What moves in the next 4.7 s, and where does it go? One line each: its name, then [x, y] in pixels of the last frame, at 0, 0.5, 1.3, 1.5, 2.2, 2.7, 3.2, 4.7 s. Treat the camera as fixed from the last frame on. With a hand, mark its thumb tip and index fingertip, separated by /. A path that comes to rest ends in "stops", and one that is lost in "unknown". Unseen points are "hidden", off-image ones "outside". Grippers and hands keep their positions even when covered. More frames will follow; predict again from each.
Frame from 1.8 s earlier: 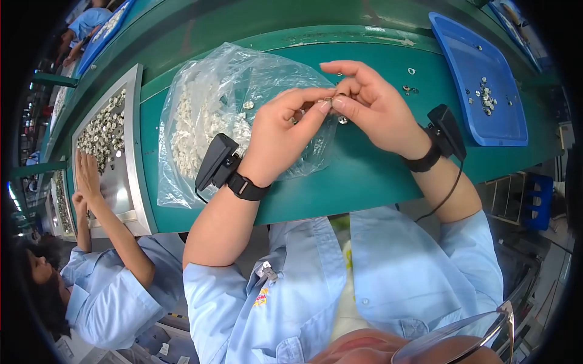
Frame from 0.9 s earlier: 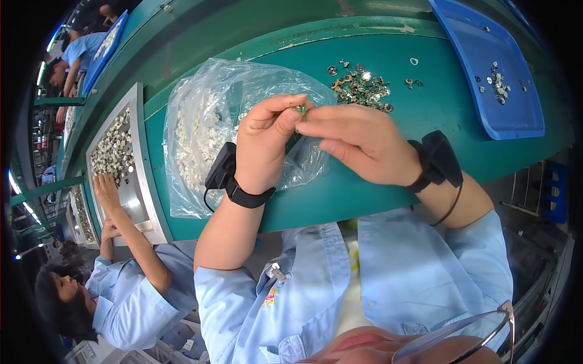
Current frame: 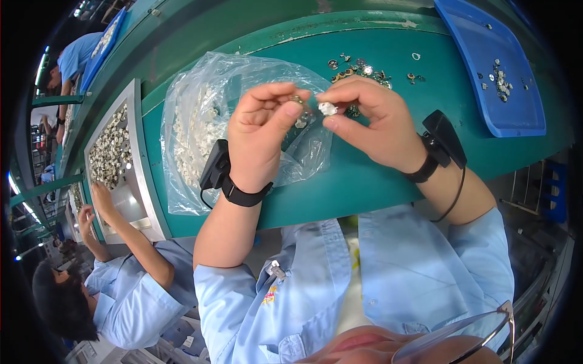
small green circuit board with metal disc: [297, 100] [320, 113] [319, 113] [318, 109] [321, 116] [321, 124] [324, 130] hidden
left hand: [291, 109]/[290, 87] [313, 120]/[312, 101] [313, 121]/[309, 108] [313, 118]/[309, 106] [317, 125]/[314, 113] [313, 119]/[317, 108] [316, 121]/[321, 86] [300, 118]/[294, 104]
right hand: [330, 123]/[322, 105] [336, 118]/[322, 95] [332, 123]/[317, 105] [336, 116]/[324, 96] [337, 124]/[324, 108] [333, 126]/[323, 106] [329, 134]/[317, 112] [404, 28]/[388, 24]

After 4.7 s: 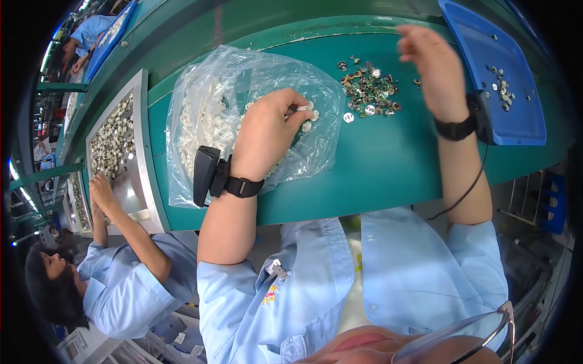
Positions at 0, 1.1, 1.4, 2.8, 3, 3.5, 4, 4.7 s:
small green circuit board with metal disc: hidden [348, 99] [344, 113] [313, 108] [320, 113] [321, 110] [331, 113] [336, 120]
small white plastic housing: [305, 107] [330, 112] hidden [321, 111] [328, 117] [347, 115] [350, 108] [343, 116]
left hand: [308, 116]/[302, 103] [334, 117]/[338, 107] [337, 123]/[339, 110] [314, 120]/[317, 97] [317, 127]/[321, 101] [321, 122]/[325, 100] [328, 123]/[328, 104] [334, 131]/[330, 114]
right hand: [414, 35]/[399, 30] [362, 91]/[347, 86] [362, 106]/[350, 100] [348, 142]/[336, 130] [353, 129]/[343, 107] [349, 130]/[346, 108] [357, 117]/[348, 96] [350, 124]/[343, 107]

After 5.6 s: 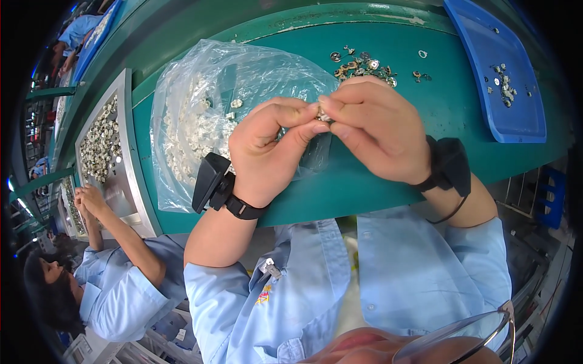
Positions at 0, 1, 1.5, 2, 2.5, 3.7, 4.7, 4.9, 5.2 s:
small green circuit board with metal disc: [322, 115] [320, 129] [345, 80] hidden hidden hidden hidden hidden hidden
small white plastic housing: [325, 117] [330, 121] [356, 71] hidden hidden hidden hidden hidden hidden
small green circuit board with metal disc: hidden hidden hidden hidden hidden [329, 102] [315, 106] [317, 111] [322, 115]
left hand: [321, 127]/[314, 116] [317, 114]/[325, 115] [302, 103]/[303, 94] [307, 115]/[304, 103] [310, 115]/[307, 109] [324, 116]/[325, 102] [306, 108]/[314, 91] [308, 114]/[316, 97] [314, 121]/[320, 103]
right hand: [336, 125]/[324, 106] [332, 134]/[324, 108] [358, 85]/[356, 63] [505, 48]/[488, 32] [359, 99]/[355, 86] [346, 116]/[335, 94] [342, 131]/[335, 121] [333, 121]/[327, 98] [329, 130]/[333, 113]

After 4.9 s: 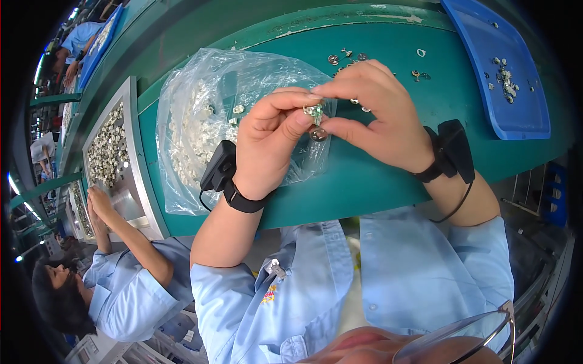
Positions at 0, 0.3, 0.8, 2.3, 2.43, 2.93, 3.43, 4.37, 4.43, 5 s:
small green circuit board with metal disc: [314, 113] [319, 116] [308, 108] [309, 102] [313, 107] [315, 110] [328, 120] [322, 123] [322, 122] hidden
small white plastic housing: hidden hidden hidden [334, 100] [336, 104] [339, 105] [335, 115] [326, 119] [327, 117] [509, 47]
left hand: [306, 116]/[313, 99] [312, 123]/[316, 105] [303, 112]/[313, 97] [298, 104]/[316, 92] [302, 106]/[320, 94] [306, 110]/[321, 98] [323, 129]/[323, 113] [313, 115]/[322, 111] [314, 113]/[324, 110] [299, 122]/[293, 106]
right hand: [331, 122]/[323, 99] [327, 131]/[330, 114] [329, 120]/[329, 108] [345, 107]/[326, 89] [344, 113]/[328, 90] [342, 122]/[336, 99] [333, 136]/[335, 110] [334, 126]/[327, 107] [333, 128]/[327, 110] [509, 45]/[494, 31]

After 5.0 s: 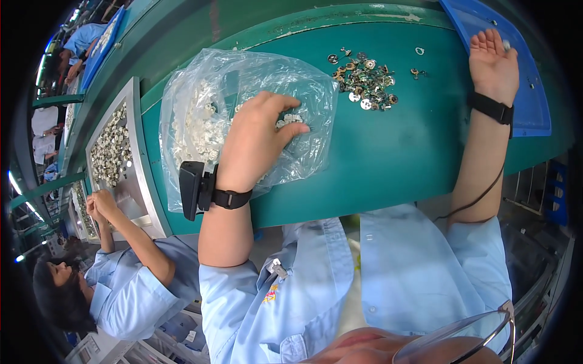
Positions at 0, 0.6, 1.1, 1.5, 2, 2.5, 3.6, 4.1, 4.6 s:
small green circuit board with metal disc: hidden hidden hidden hidden hidden hidden hidden [353, 87] [328, 116]
small white plastic housing: hidden [305, 105] [306, 104] hidden hidden hidden [300, 124] stops
left hand: [299, 123]/[293, 108] [310, 110]/[309, 100] [313, 110]/[318, 98] [314, 109]/[324, 100] [310, 116]/[327, 107] [315, 123]/[331, 115] [322, 119]/[330, 115] [322, 118]/[330, 114] [329, 127]/[329, 113]
right hand: [506, 44]/[491, 29] [357, 89]/[353, 78] [359, 86]/[356, 75] [361, 82]/[353, 70] [359, 81]/[346, 66] [357, 81]/[341, 72] [357, 86]/[349, 73] [364, 87]/[358, 81] [341, 116]/[327, 102]

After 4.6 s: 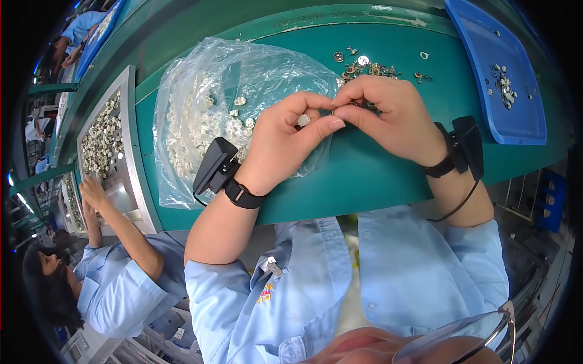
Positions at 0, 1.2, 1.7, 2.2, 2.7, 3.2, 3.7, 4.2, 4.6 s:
small green circuit board with metal disc: [334, 111] [311, 105] [309, 113] [319, 111] [312, 95] [322, 103] [332, 116] stops
small white plastic housing: [303, 120] [284, 112] [308, 111] [332, 112] [340, 91] [345, 106] [344, 115] [341, 107] [347, 106]
left hand: [335, 122]/[335, 109] [319, 113]/[319, 95] [292, 103]/[321, 103] [311, 112]/[329, 102] [308, 106]/[315, 87] [318, 113]/[318, 93] [325, 126]/[324, 107] stops
right hand: [347, 112]/[334, 97] [339, 124]/[329, 111] [330, 129]/[318, 103] [340, 115]/[331, 95] [347, 109]/[334, 82] [343, 126]/[342, 100] [339, 138]/[343, 106] [348, 121]/[344, 100] [356, 103]/[339, 96]

